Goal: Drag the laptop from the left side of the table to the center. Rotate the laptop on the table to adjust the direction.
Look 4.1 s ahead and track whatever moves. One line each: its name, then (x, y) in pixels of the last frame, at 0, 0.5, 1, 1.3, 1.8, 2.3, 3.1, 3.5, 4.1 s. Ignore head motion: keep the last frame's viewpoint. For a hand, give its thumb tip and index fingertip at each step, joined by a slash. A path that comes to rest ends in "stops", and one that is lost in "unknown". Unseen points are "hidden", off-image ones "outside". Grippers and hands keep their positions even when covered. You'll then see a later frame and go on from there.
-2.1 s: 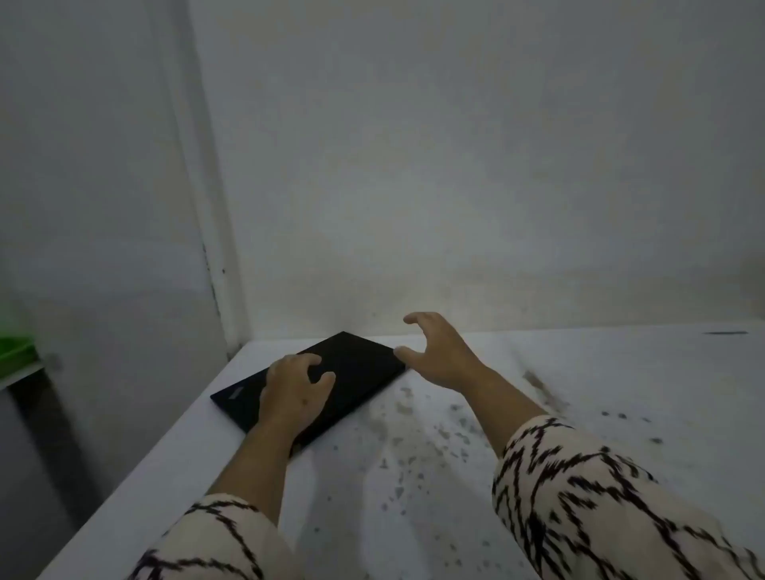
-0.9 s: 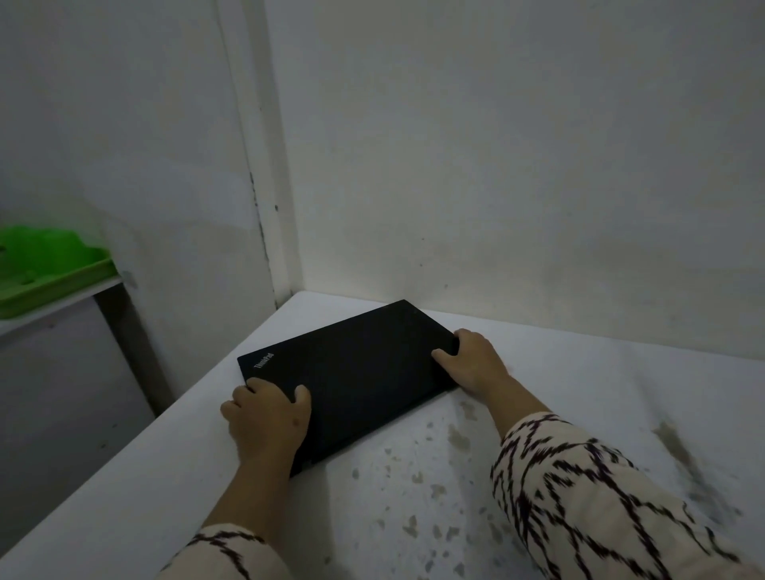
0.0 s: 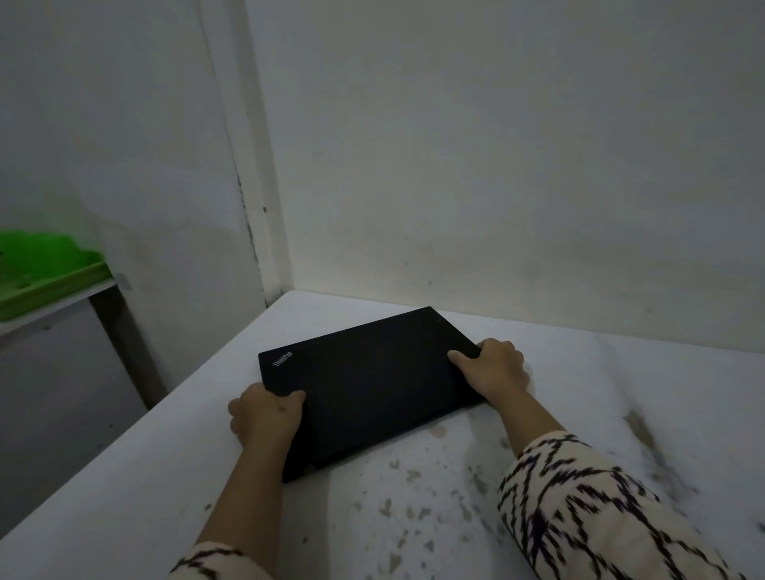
black ThinkPad laptop: (372, 381) (472, 422) (576, 486) (582, 505) (582, 513) (595, 518) (585, 499) (572, 513) (600, 535)
left hand: (301, 388)/(273, 394) (389, 412)/(367, 410) (466, 458)/(434, 451) (463, 476)/(435, 465) (450, 474)/(433, 474) (503, 433)/(479, 421) (500, 433)/(468, 418) (477, 441)/(447, 446) (496, 447)/(468, 449)
right hand: (448, 348)/(474, 357) (571, 399)/(598, 421) (705, 471)/(737, 495) (716, 485)/(747, 512) (740, 504)/outside (722, 572)/outside (718, 511)/(751, 487) (692, 465)/(725, 428) outside/(704, 519)

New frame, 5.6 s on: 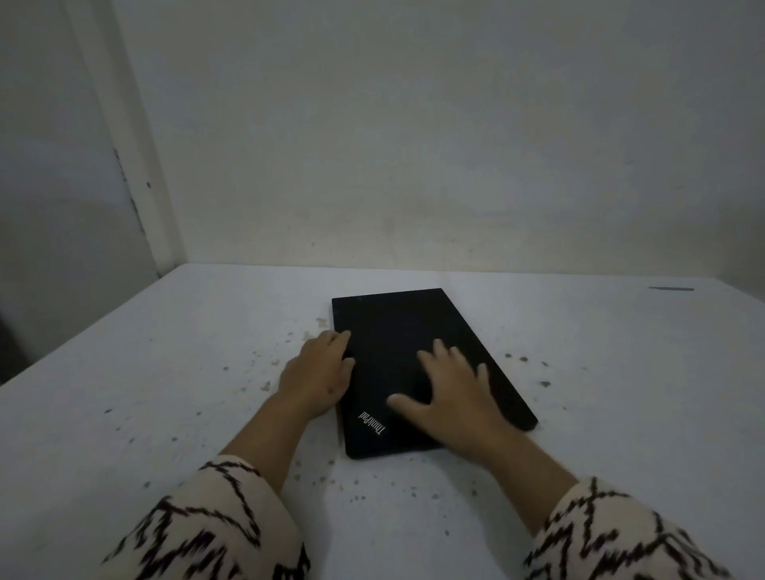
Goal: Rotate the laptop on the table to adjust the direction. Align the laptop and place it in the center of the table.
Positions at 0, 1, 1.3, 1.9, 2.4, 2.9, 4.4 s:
black ThinkPad laptop: (410, 356) (423, 358) (436, 355) (442, 354) (442, 356) (433, 355) (413, 355)
left hand: (351, 355)/(346, 327) (384, 365)/(385, 340) (401, 370)/(399, 344) (389, 334)/(396, 322) (392, 314)/(374, 303) (375, 312)/(343, 310) (341, 402)/(321, 339)
right hand: (387, 396)/(417, 346) (390, 452)/(398, 379) (427, 452)/(418, 380) (468, 385)/(509, 355) (502, 391)/(545, 361) (511, 373)/(539, 343) (454, 424)/(502, 342)

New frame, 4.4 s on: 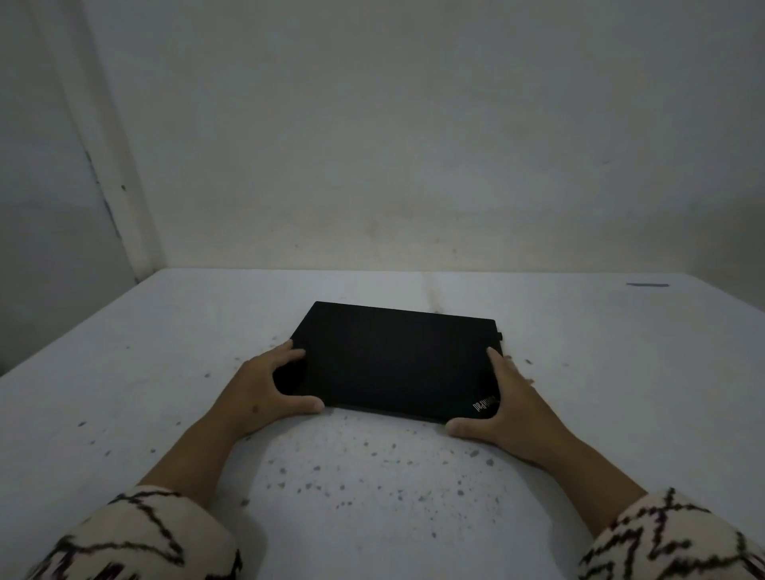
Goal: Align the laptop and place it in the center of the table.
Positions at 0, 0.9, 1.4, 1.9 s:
black ThinkPad laptop: (398, 356) (412, 368) stops
left hand: (326, 406)/(305, 343) (347, 428)/(328, 367) (342, 432)/(327, 379) (340, 435)/(330, 381)
right hand: (440, 425)/(486, 341) (479, 417)/(500, 342) (474, 426)/(499, 351) (474, 435)/(498, 359)

